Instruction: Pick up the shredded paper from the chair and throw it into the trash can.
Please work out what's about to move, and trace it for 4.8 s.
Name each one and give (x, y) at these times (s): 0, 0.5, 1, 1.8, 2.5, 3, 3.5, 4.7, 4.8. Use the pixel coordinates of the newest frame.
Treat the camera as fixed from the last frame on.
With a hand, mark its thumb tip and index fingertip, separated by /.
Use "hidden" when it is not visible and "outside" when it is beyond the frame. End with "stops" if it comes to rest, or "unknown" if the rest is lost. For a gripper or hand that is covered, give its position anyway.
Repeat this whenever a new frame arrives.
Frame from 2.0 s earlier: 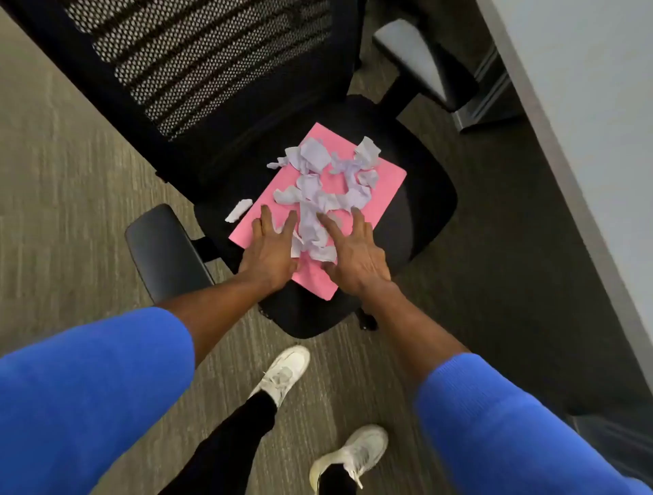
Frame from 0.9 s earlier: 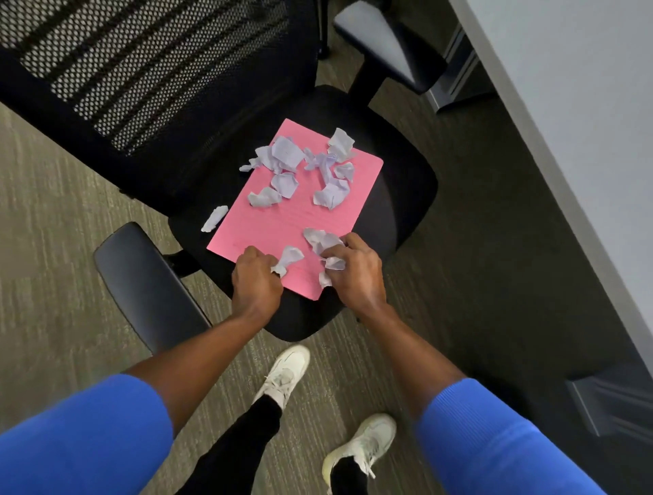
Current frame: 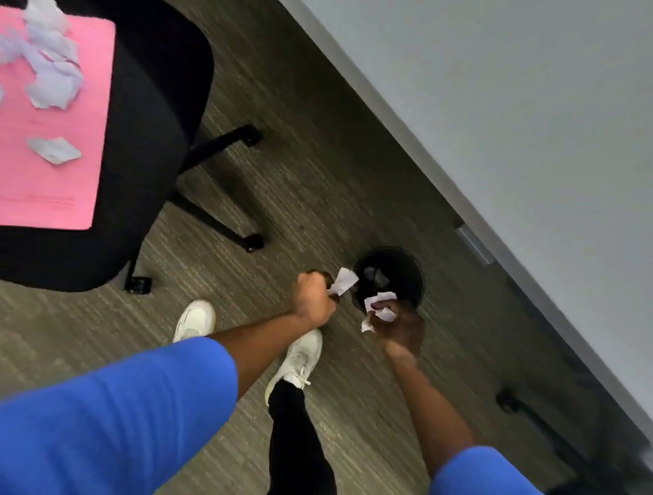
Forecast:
bunch of white paper scraps: (343, 282) (383, 279) hidden hidden hidden hidden hidden hidden hidden
bunch of white paper scraps: (380, 308) (406, 300) hidden hidden hidden hidden hidden hidden hidden
bunch of white paper scraps: (53, 78) (53, 78) (53, 78) (53, 78) (53, 78) (53, 78) (49, 84) (63, 109) (71, 113)
left hand: (335, 292)/(329, 293) (390, 302)/(378, 289) (371, 309)/(364, 299) (210, 232)/(207, 237) outside outside outside outside outside
right hand: (373, 322)/(372, 311) (401, 304)/(402, 294) (403, 304)/(412, 279) (274, 255)/(297, 239) (39, 170)/(63, 83) (42, 148)/(1, 60) (53, 141)/outside (30, 103)/(41, 110) (35, 106)/(48, 117)

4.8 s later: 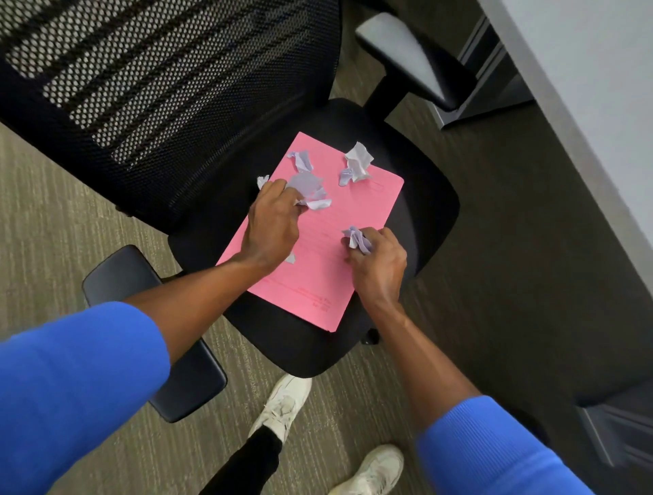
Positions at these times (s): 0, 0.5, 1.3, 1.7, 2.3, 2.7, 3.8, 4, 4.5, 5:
bunch of white paper scraps: (307, 190) (400, 273) (533, 448) (533, 463) hidden hidden hidden hidden hidden hidden
bunch of white paper scraps: (358, 240) (432, 314) outside outside hidden hidden hidden hidden hidden hidden
bunch of white paper scraps: (290, 257) (290, 257) (290, 257) (290, 257) (290, 257) (290, 257) (290, 257) (291, 234) (256, 196) (252, 194)
bunch of white paper scraps: (356, 162) (356, 162) (356, 162) (356, 162) (356, 162) (356, 162) (356, 162) (356, 162) (356, 162) (307, 171)
left hand: (298, 203)/(295, 200) (387, 293)/(391, 290) (531, 467)/(527, 457) (535, 486)/(527, 475) (521, 482)/(521, 451) (514, 456)/(508, 447) (312, 253)/(266, 210) (298, 256)/(274, 218) (263, 214)/(256, 200) (260, 209)/(253, 198)
right hand: (350, 237)/(351, 244) (426, 313)/(428, 309) outside (547, 494)/outside (534, 484)/(544, 474) (523, 460)/(536, 450) (364, 255)/(417, 212) (333, 224)/(385, 170) (297, 203)/(333, 131) (301, 206)/(287, 144)

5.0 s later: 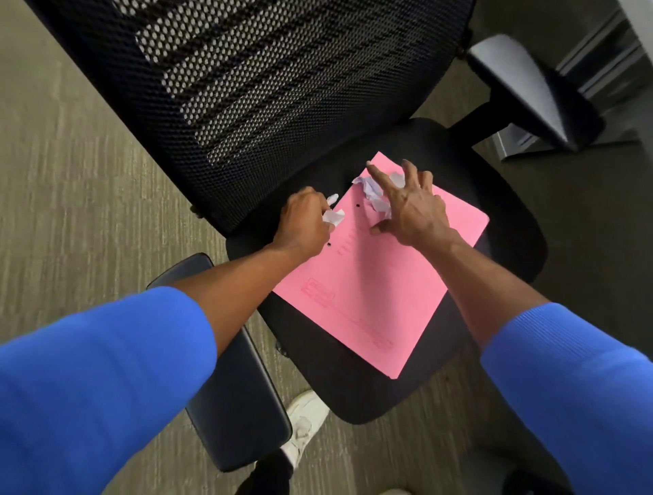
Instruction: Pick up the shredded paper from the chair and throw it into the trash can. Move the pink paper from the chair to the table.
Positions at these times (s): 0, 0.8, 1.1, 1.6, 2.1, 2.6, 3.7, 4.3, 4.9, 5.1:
bunch of white paper scraps: (333, 214) (338, 217) (365, 234) (491, 360) outside outside hidden hidden hidden hidden
bunch of white paper scraps: (379, 192) (375, 238) (414, 260) (508, 390) outside outside hidden hidden hidden hidden
left hand: (329, 227)/(322, 214) (334, 225)/(330, 221) (361, 242)/(355, 240) (483, 365)/(481, 361) outside/(553, 494) outside outside (542, 477)/(536, 482) (441, 290)/(443, 297) (378, 256)/(375, 267)
right hand: (373, 231)/(372, 162) (388, 244)/(387, 235) (423, 273)/(422, 262) (526, 413)/(526, 398) outside outside outside outside (451, 368)/(463, 356) (449, 337)/(465, 334)

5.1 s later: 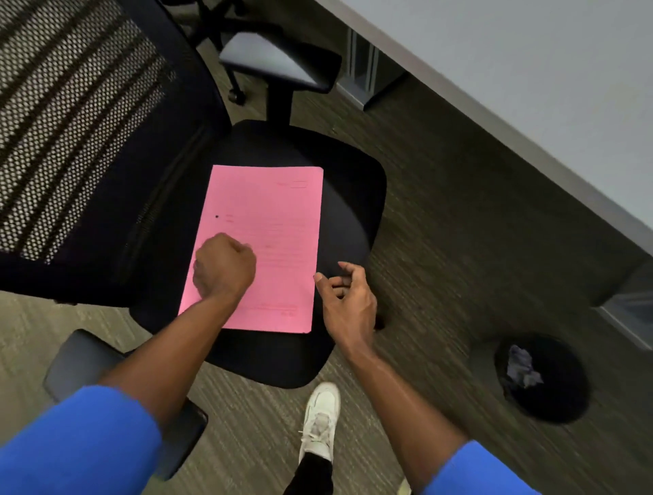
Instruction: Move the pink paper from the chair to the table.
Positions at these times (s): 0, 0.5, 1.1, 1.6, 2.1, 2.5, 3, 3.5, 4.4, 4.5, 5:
pink paper folder: (256, 247) (261, 252) (310, 268) (375, 262) (507, 240) outside outside outside outside outside outside
left hand: (241, 247)/(244, 257) (221, 267)/(194, 261) (242, 282)/(233, 262) (269, 277)/(268, 239) (349, 247)/(349, 182) (503, 143)/(503, 78) outside outside outside outside outside
right hand: (318, 273)/(339, 264) (307, 291)/(322, 276) (366, 338)/(383, 315) (470, 384)/(509, 347) outside outside outside outside outside outside outside

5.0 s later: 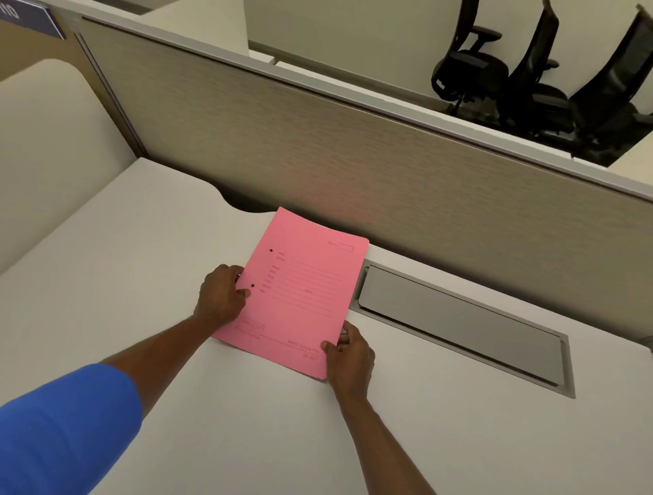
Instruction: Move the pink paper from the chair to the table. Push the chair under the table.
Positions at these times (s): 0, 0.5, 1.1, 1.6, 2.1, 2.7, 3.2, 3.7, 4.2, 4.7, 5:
left hand: (246, 291)/(242, 273) (245, 288)/(238, 271) (246, 287)/(226, 279) (239, 414)/(218, 414) outside outside outside unknown
right hand: (326, 345)/(334, 323) (323, 338)/(342, 321) (325, 344)/(344, 325) (348, 460)/(362, 427) outside outside outside outside unknown

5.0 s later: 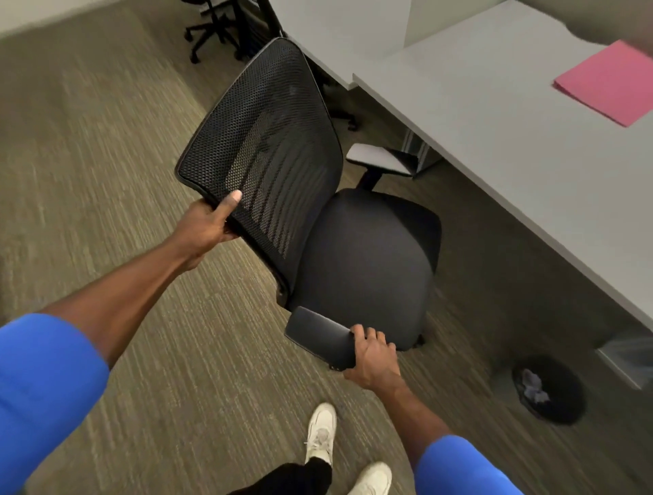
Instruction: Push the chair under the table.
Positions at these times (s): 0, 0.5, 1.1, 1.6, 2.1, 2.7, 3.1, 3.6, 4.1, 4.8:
black mesh office chair: (314, 240) (327, 251) (355, 267) (401, 276) (426, 272) (435, 278) (439, 281) (445, 275) (460, 261) (470, 255)
left hand: (238, 193)/(246, 202) (274, 240)/(276, 238) (342, 288)/(343, 287) (450, 333)/(423, 341) (429, 260)/(390, 195) (420, 162)/(419, 152) (406, 156)/(398, 159) (431, 154)/(418, 155) (471, 145)/(452, 152) (503, 127)/(476, 137)
right hand: (344, 372)/(356, 333) (398, 389)/(392, 345) (469, 407)/(454, 371) (455, 409)/(464, 366) (424, 337)/(476, 307) (419, 279)/(463, 291) (431, 281)/(469, 287) (500, 280)/(529, 278) (580, 268)/(596, 260) (639, 227)/(633, 224)

